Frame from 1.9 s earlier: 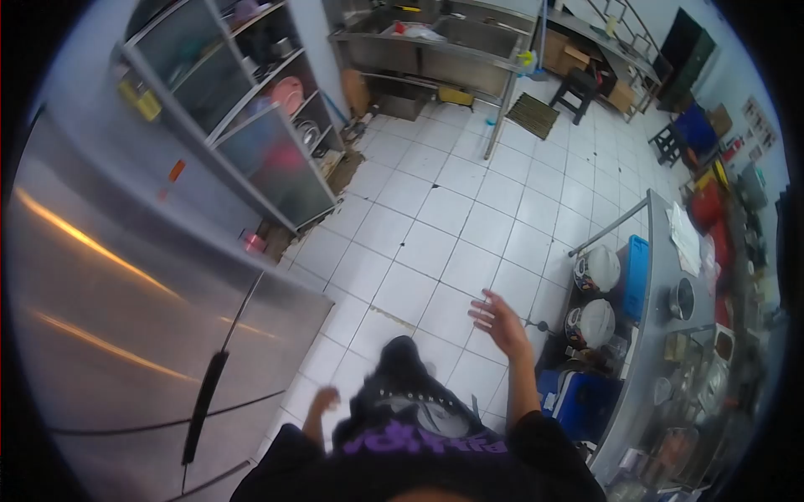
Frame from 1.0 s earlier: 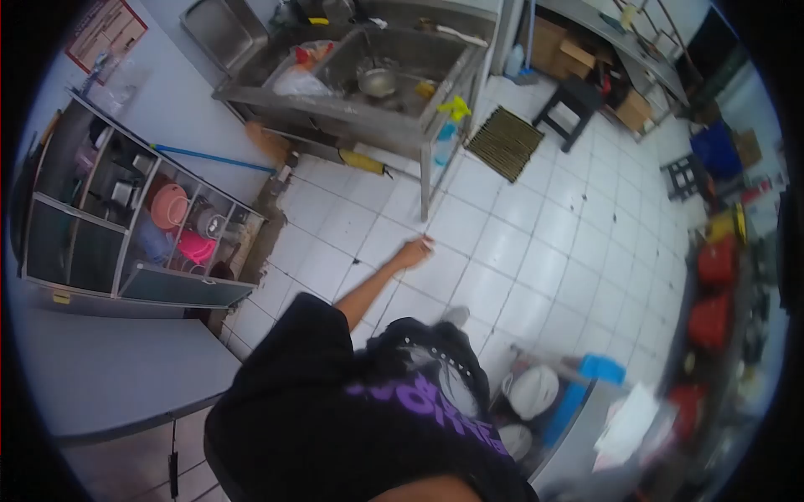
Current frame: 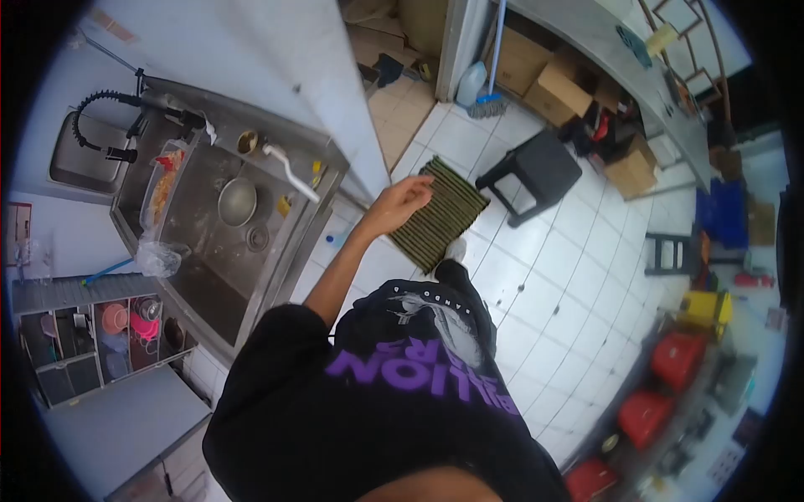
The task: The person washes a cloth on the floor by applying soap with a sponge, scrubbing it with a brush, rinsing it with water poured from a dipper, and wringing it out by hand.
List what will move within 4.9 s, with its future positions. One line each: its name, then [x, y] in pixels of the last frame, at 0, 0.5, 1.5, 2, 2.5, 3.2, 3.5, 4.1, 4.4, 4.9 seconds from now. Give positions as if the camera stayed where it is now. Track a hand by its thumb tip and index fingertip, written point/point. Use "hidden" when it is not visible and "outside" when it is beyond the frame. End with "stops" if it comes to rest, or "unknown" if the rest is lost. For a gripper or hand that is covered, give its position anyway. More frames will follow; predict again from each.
red plastic water dipper: hidden hidden outside outside outside outside outside [383, 23] [391, 48] [404, 65]
left hand: [428, 201]/[430, 184] [418, 86]/[413, 82] [320, 11]/[304, 7] outside outside outside outside outside [370, 12]/[373, 14] [403, 57]/[403, 62]
right hand: [480, 380]/[475, 382] [543, 55]/[539, 56] outside outside outside outside outside [370, 21]/[369, 26] [378, 45]/[376, 48] [390, 62]/[387, 65]

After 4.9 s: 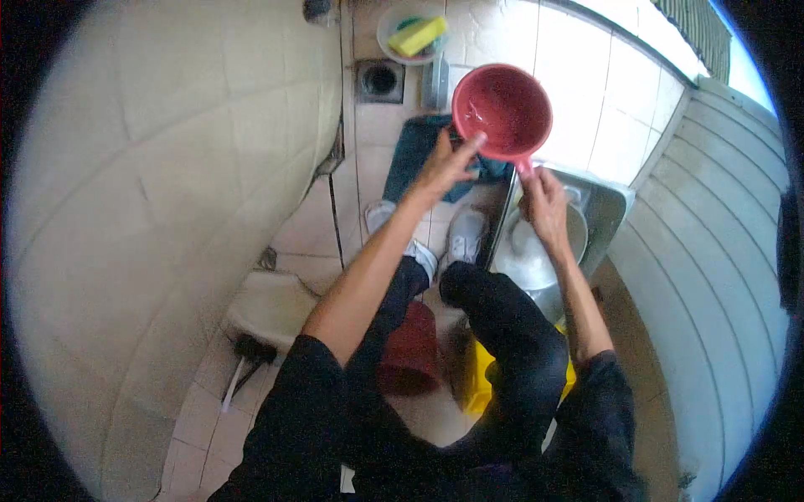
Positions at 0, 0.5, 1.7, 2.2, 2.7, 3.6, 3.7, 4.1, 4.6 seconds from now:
red plastic water dipper: [501, 114] [523, 54] [528, 72] stops
yellow-green sponge: [417, 35] [417, 35] [436, 31] [429, 41] [457, 116] [477, 119] [497, 117] [481, 102] [523, 152]
left hand: [475, 135]/[455, 126] [493, 57]/[511, 29] [430, 41]/[423, 27] [433, 44]/[427, 38] [459, 113]/[454, 100] [480, 97]/[491, 97] [491, 103]/[492, 86] [482, 110]/[473, 86] [526, 176]/[529, 156]
right hand: [527, 172]/[521, 178] [515, 122]/[521, 99] [509, 70]/[520, 62] [459, 108]/[461, 87] [430, 135]/[421, 117] [477, 137]/[475, 134] [515, 94]/[503, 92] [511, 97]/[480, 72] [462, 120]/[477, 86]

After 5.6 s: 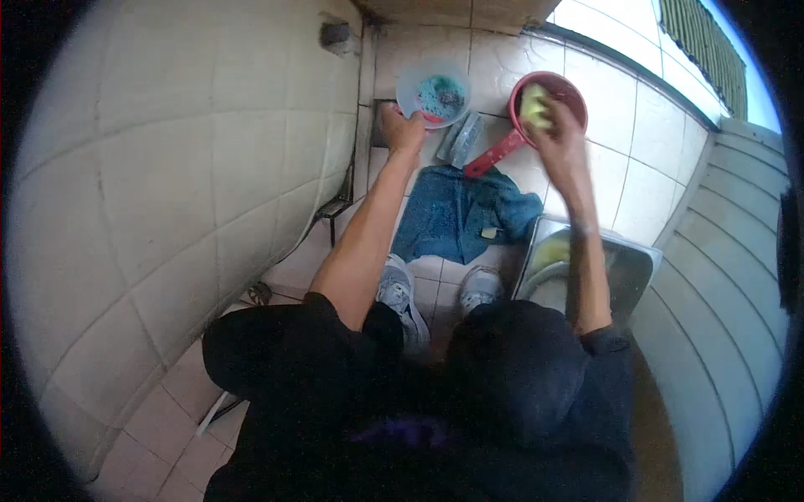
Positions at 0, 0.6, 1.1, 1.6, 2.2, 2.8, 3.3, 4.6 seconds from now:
red plastic water dipper: [548, 109] [548, 109] [548, 109] [548, 109] [548, 109] [594, 88] [624, 78] [624, 78]
yellow-green sponge: [536, 108] [623, 71] stops
translucent plastic soap tub: [433, 93] [476, 137] [494, 144] [577, 136] [633, 172] stops
scrub brush: [460, 138] [460, 138] [460, 138] [460, 138] [460, 138] [524, 77] [536, 70] [536, 70]
blue cloth: [462, 215] [460, 216] [452, 177] [452, 161] [451, 174] [464, 170] [469, 158] [478, 139]
left hand: [422, 113]/[404, 106] [462, 211]/[453, 191] [460, 172]/[468, 142] [470, 218]/[464, 190] [447, 258]/[457, 239] [442, 204]/[437, 175] [438, 129]/[426, 103] [444, 203]/[444, 175]
right hand: [523, 120]/[535, 98] [511, 137]/[507, 106] [537, 167]/[512, 123] [590, 156]/[596, 134] [606, 179]/[639, 181] [523, 115]/[528, 98] [500, 96]/[508, 90] [544, 116]/[558, 94]

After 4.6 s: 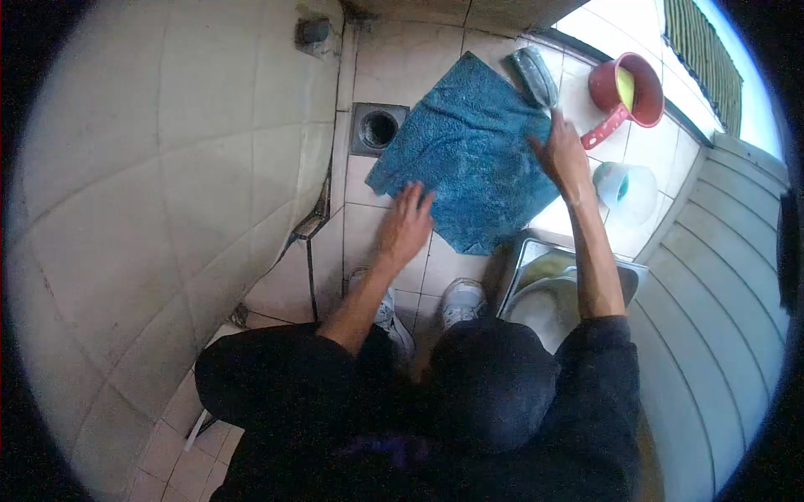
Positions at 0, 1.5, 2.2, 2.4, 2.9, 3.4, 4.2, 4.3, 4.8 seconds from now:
scrub brush: [534, 78] [446, 108] [434, 183] [441, 157] [461, 111] [515, 100] [564, 131] [567, 112] [579, 110]
blue cloth: [467, 153] [491, 137] [487, 148] [488, 143] [487, 153] [490, 147] [490, 143] [490, 140] [497, 134]
left hand: [428, 218]/[427, 188] [457, 184]/[457, 160] [426, 221]/[416, 196] [427, 222]/[418, 195] [423, 220]/[418, 191] [418, 222]/[417, 196] [421, 218]/[420, 192] [420, 218]/[421, 192] [440, 215]/[447, 187]
right hand: [540, 130]/[557, 108] [423, 111]/[443, 113] [410, 194]/[422, 185] [436, 147]/[439, 139] [460, 111]/[472, 112] [493, 109]/[511, 114] [552, 105]/[561, 124] [558, 89]/[569, 106] [561, 94]/[575, 105]

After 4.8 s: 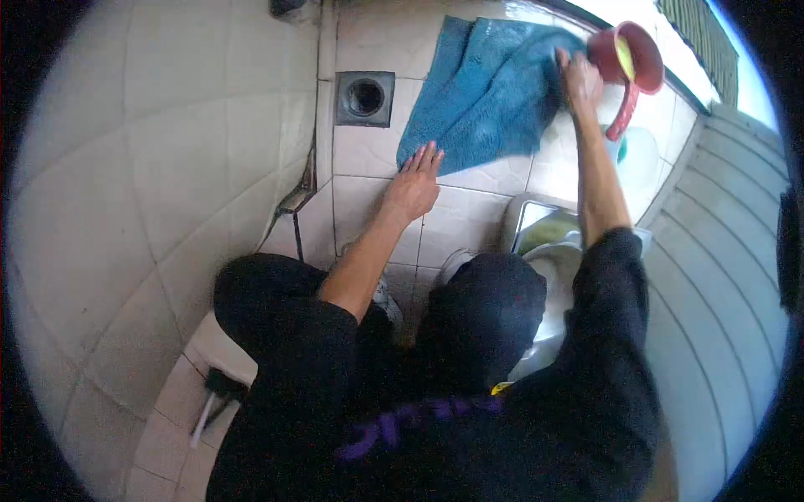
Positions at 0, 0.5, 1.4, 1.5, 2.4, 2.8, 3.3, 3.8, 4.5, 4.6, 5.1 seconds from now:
scrub brush: [573, 70] [530, 92] [576, 112] [549, 124] [497, 131] [479, 92] [446, 138] [505, 69] [588, 128] stops
blue cloth: [487, 95] [477, 98] [485, 97] [482, 96] [468, 117] [469, 131] [471, 135] [469, 143] [475, 135] [480, 134] [478, 159]
left hand: [432, 181]/[438, 152] [416, 197]/[424, 170] [430, 195]/[434, 168] [442, 193]/[444, 169] [451, 203]/[450, 200] [455, 211]/[453, 207] [455, 225]/[454, 225] [450, 223]/[456, 216] [459, 211]/[457, 206] [466, 174]/[467, 161] [440, 121]/[446, 113]
right hand: [553, 54]/[568, 66] [512, 103]/[513, 100] [545, 110]/[562, 115] [515, 119]/[534, 124] [487, 113]/[492, 112] [478, 104]/[488, 103] [450, 133]/[454, 132] [508, 83]/[508, 80] [551, 71]/[559, 61] [553, 94]/[558, 76] [557, 106]/[557, 106]

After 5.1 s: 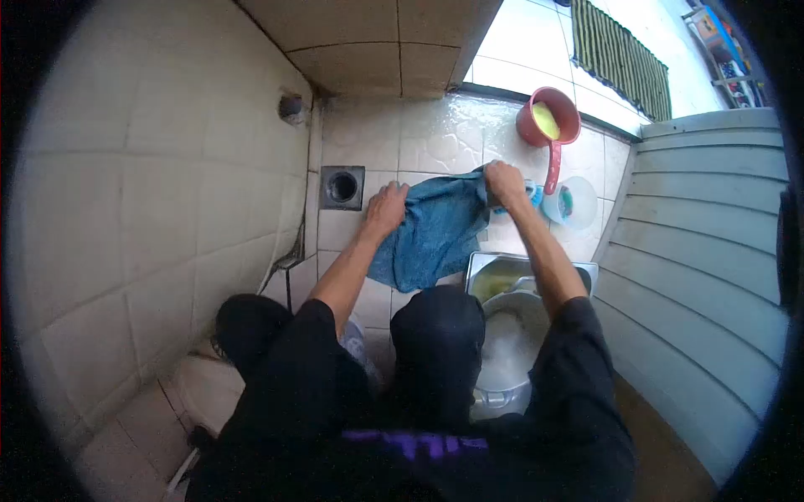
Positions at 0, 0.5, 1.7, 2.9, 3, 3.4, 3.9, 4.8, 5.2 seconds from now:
scrub brush: [528, 198] [528, 198] hidden [391, 192] [392, 212] [390, 134] [376, 200] [446, 177] [414, 179]
blue cloth: [431, 228] [422, 212] [429, 144] [420, 172] [421, 170] [416, 178] [422, 167] [415, 171] [417, 171]
left hand: [398, 201]/[403, 195] [381, 192]/[388, 185] [365, 184]/[373, 175] [385, 249]/[378, 230] [394, 255]/[383, 232] [394, 251]/[384, 231] [393, 249]/[383, 232] [372, 230]/[370, 221] [382, 250]/[381, 240]
right hand: [489, 175]/[490, 175] [486, 171]/[488, 166] [493, 164]/[496, 160] [386, 197]/[396, 188] [376, 216]/[386, 208] [376, 137]/[388, 136] [366, 163]/[376, 165] [430, 169]/[442, 175] [402, 177]/[413, 179]

